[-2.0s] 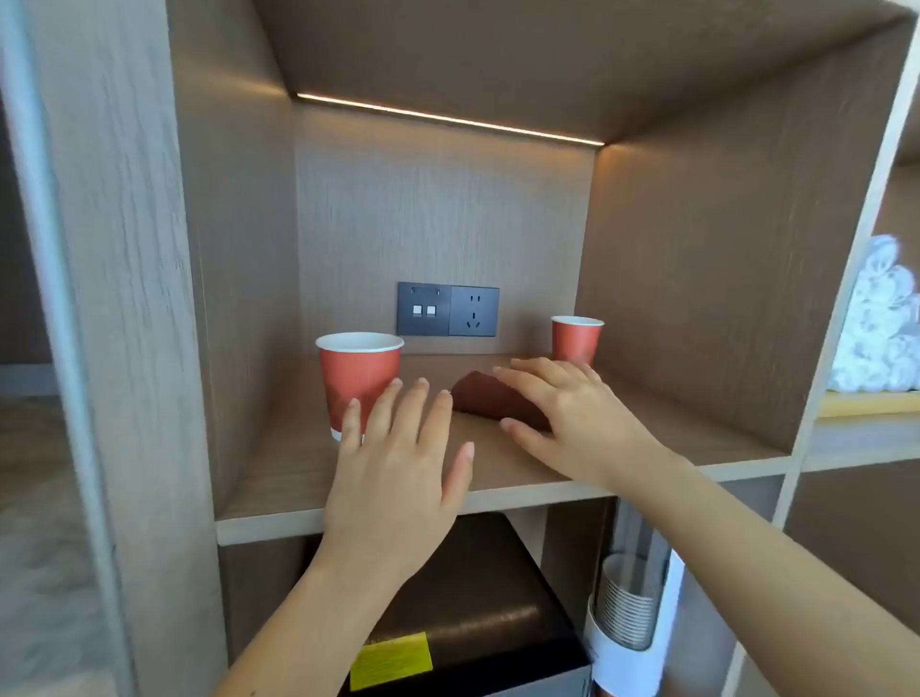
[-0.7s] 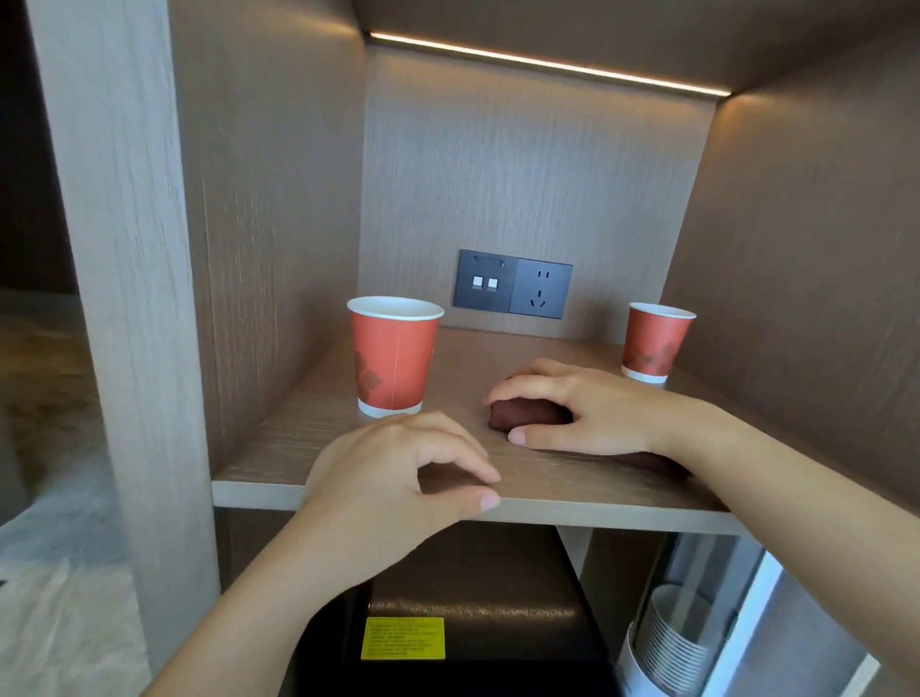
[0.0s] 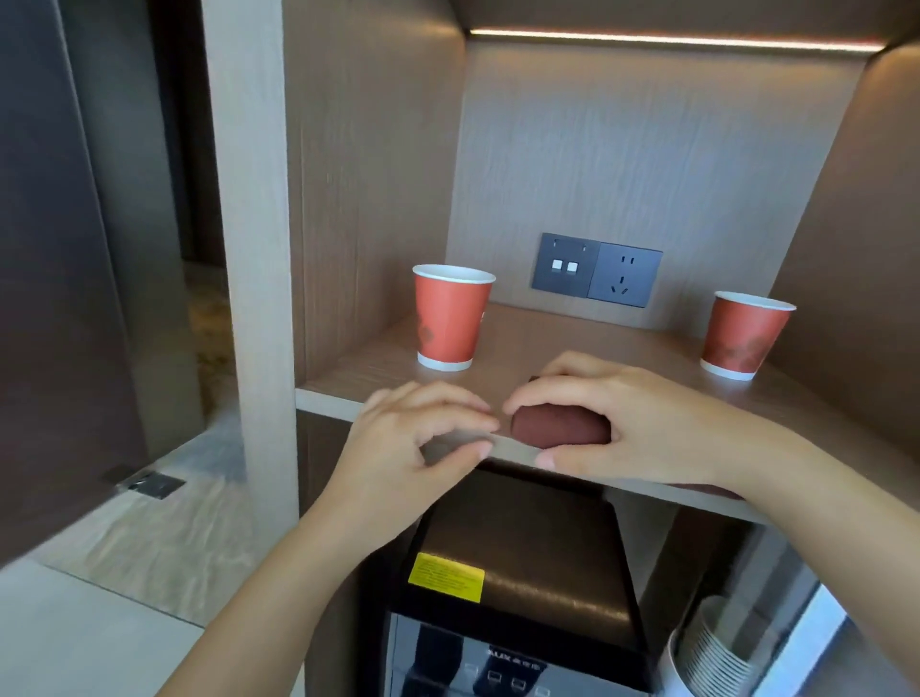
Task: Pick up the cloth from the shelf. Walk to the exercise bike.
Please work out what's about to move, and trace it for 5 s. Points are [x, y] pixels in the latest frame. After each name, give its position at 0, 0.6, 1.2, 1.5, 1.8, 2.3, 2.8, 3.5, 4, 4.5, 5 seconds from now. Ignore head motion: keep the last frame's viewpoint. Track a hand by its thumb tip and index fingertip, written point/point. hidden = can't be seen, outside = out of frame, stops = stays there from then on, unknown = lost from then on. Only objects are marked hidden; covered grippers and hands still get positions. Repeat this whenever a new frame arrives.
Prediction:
dark brown cloth: [568, 425] [219, 555] hidden hidden hidden hidden hidden hidden hidden hidden hidden
left hand: [493, 443]/[503, 429] outside unknown
right hand: [528, 457]/[499, 411] [148, 579]/[83, 521] unknown

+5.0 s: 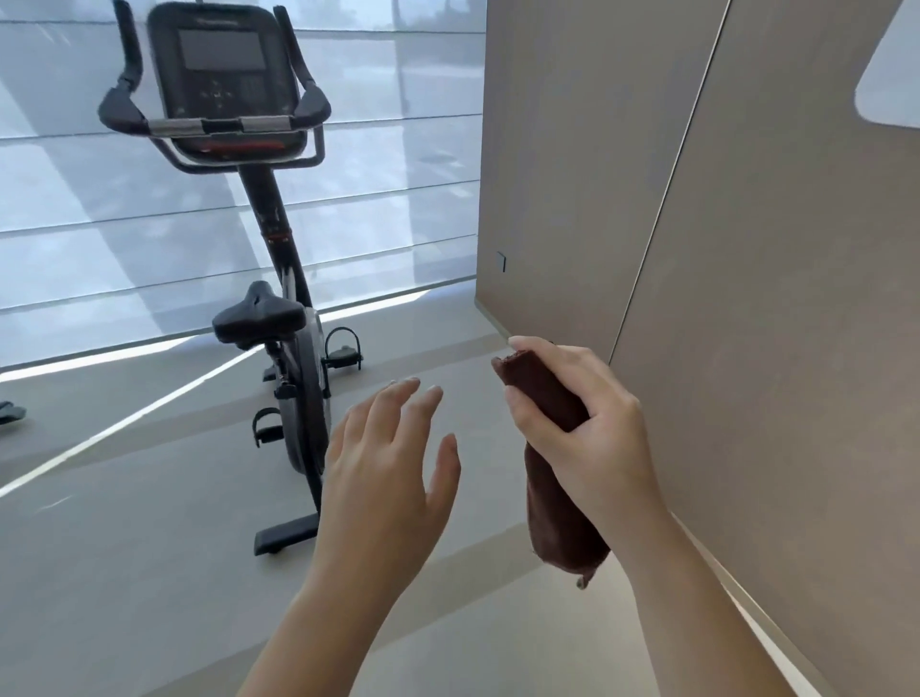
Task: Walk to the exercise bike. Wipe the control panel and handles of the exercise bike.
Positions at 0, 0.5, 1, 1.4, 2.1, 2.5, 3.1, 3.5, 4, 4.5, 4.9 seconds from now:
dark brown cloth: [548, 481] [442, 275] [415, 204] [426, 158] [373, 130] [327, 99] [317, 101] [325, 102] [325, 100] [323, 71] [309, 87]
left hand: [447, 433]/[429, 396] [405, 278]/[399, 259] [389, 201]/[385, 197] [403, 160]/[398, 148] [341, 125]/[333, 118] [301, 116]/[291, 111] stops
right hand: [507, 390]/[507, 345] [421, 240]/[422, 220] [402, 184]/[400, 168] [412, 140]/[410, 126] [357, 117]/[353, 103] [306, 79]/[299, 64] [308, 103]/[301, 93] [306, 85]/[300, 77] [311, 84]/[304, 72] [312, 57]/[308, 47] [299, 91]/[291, 81]

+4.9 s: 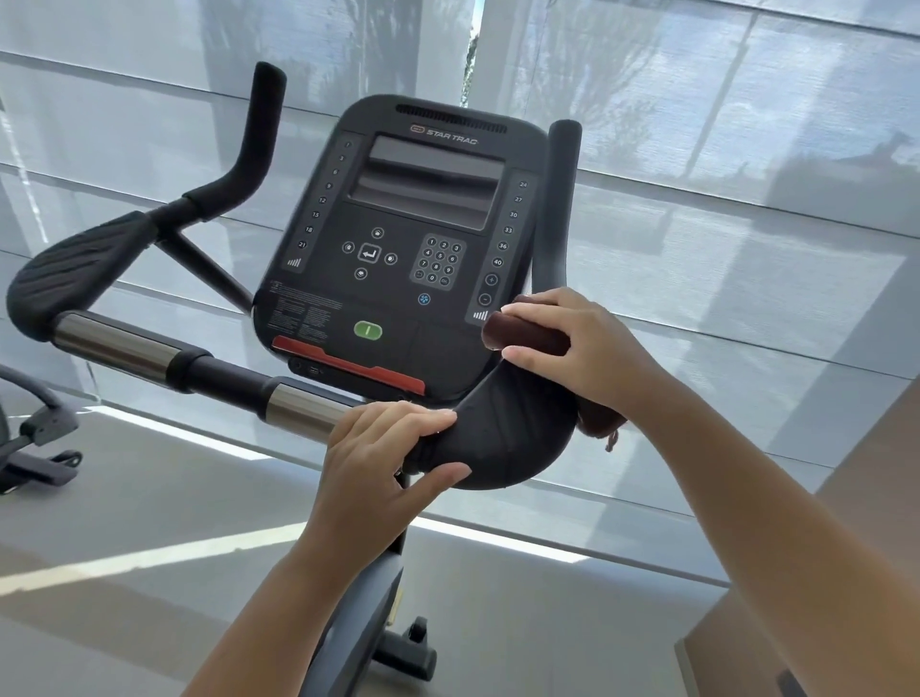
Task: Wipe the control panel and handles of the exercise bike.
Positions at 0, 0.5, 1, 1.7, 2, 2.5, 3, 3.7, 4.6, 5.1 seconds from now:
dark brown cloth: [543, 341] [527, 432] [547, 400] [527, 340] [531, 351] [539, 433] [537, 458] [498, 433] [550, 405] [593, 355]
left hand: [470, 456]/[450, 423] [464, 457]/[448, 423] [458, 462]/[439, 431] [464, 460]/[438, 432] [464, 460]/[438, 432] [462, 463]/[437, 431] [471, 455]/[437, 429] [438, 468]/[423, 426] [447, 468]/[418, 437] [529, 381]/[541, 344]
right hand: [505, 346]/[497, 306] [508, 436]/[485, 396] [498, 358]/[489, 313] [501, 350]/[499, 299] [510, 364]/[494, 314] [511, 421]/[515, 365] [509, 440]/[538, 396] [476, 412]/[510, 380] [523, 394]/[542, 351] [577, 323]/[590, 285]

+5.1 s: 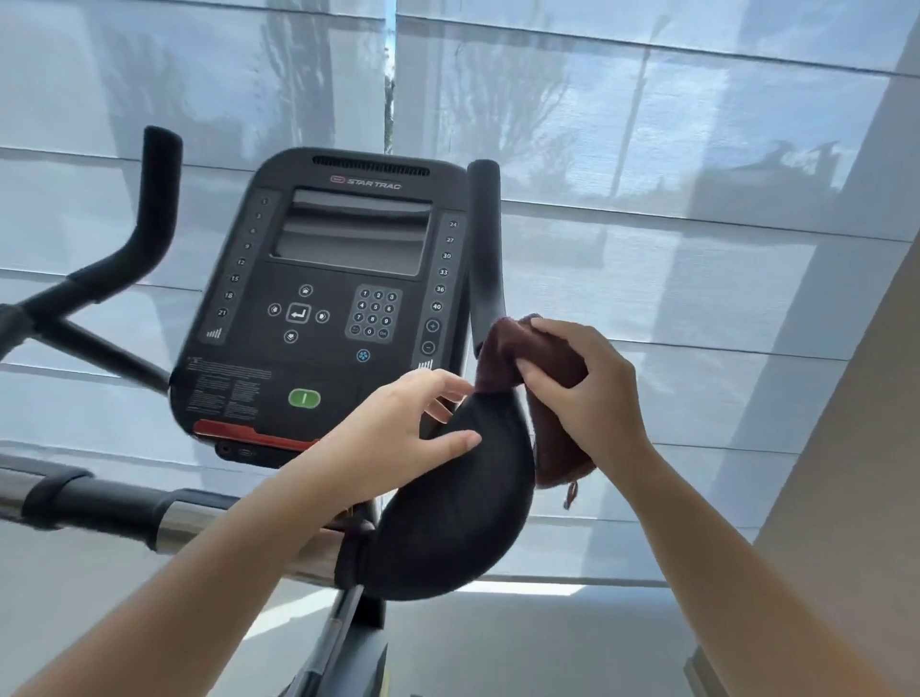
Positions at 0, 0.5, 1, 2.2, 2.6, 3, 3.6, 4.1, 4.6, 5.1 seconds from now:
dark brown cloth: [543, 395] [508, 218] [503, 209] [504, 225] [505, 309] [459, 286] [469, 282] [486, 258] [487, 234] [515, 340]
left hand: [478, 437]/[485, 393] [524, 377]/[509, 305] [514, 376]/[506, 320] [497, 366]/[482, 319] [496, 363]/[482, 320] [495, 364]/[480, 320] [494, 367]/[481, 321] [494, 371]/[481, 323] [492, 380]/[486, 334] [490, 378]/[496, 352]
right hand: [521, 362]/[528, 321] [505, 204]/[518, 172] [500, 186]/[509, 153] [500, 207]/[499, 167] [494, 304]/[473, 274] [451, 283]/[442, 265] [466, 285]/[448, 262] [494, 233]/[503, 198] [498, 212]/[509, 167] [507, 321]/[492, 283]

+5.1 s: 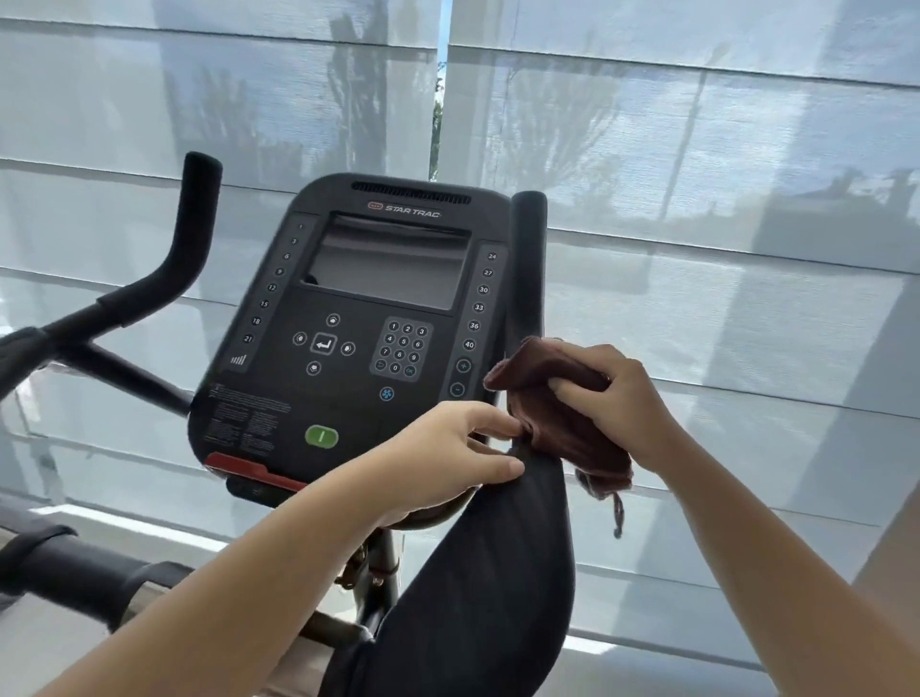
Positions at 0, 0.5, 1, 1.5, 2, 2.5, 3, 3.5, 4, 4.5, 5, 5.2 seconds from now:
dark brown cloth: [558, 410] [578, 557] outside outside [235, 562] [203, 667] [259, 679] [241, 675] [177, 679] [108, 625] [63, 598] [11, 591]
left hand: [524, 460]/[534, 427] [488, 617]/[490, 514] outside/[431, 605] [287, 688]/[280, 610] [154, 644]/[152, 562] [168, 626]/[164, 550] [165, 627]/[168, 548] [166, 633]/[168, 551] [138, 639]/[151, 557] [58, 589]/[77, 527] outside outside
right hand: [549, 384]/[533, 341] [558, 507]/[537, 441] outside/[514, 601] [443, 602]/[433, 484] [226, 560]/[276, 523] [167, 684]/[213, 575] [235, 670]/[296, 588] [216, 657]/[278, 571] outside/[173, 534] [50, 693]/[120, 499] [17, 645]/[64, 490] outside/[12, 486]

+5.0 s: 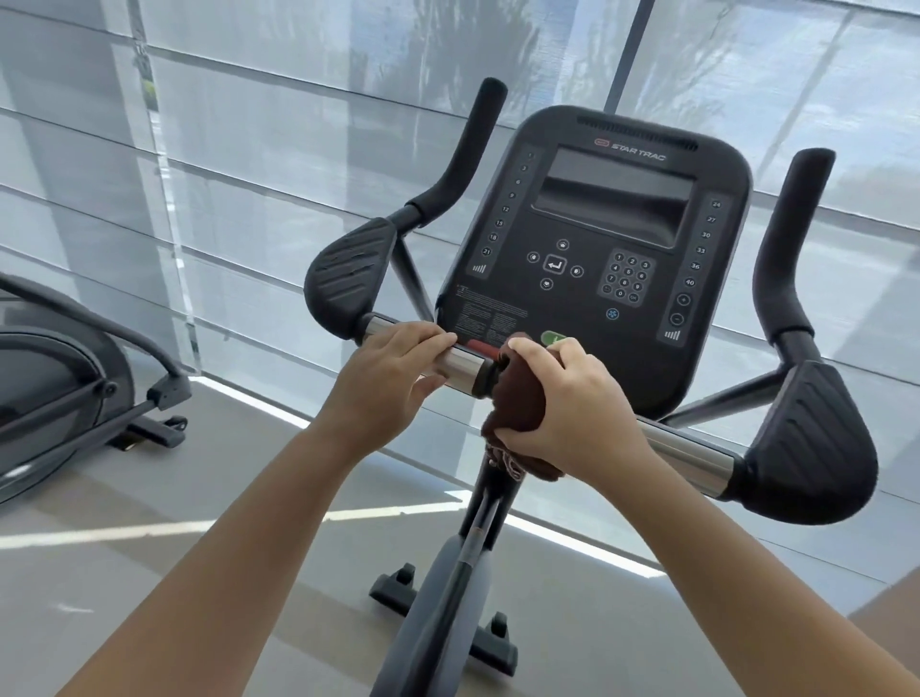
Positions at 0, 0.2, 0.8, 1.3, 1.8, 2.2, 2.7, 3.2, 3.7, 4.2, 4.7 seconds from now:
dark brown cloth: [519, 402] [494, 392] [414, 358] [439, 368] [469, 379] [478, 387] [567, 416] [595, 606] outside hidden hidden
left hand: [437, 376]/[446, 334] [434, 370]/[446, 334] [352, 346]/[372, 308] [353, 338]/[370, 311] [352, 333]/[369, 312] [379, 346]/[373, 318] [454, 442]/[432, 404] outside/[458, 645] outside unknown
right hand: [493, 425]/[509, 336] [466, 417]/[483, 327] [390, 381]/[402, 299] [413, 394]/[428, 312] [452, 416]/[465, 335] [458, 413]/[469, 333] [543, 453]/[554, 360] [573, 674]/[557, 521] outside unknown

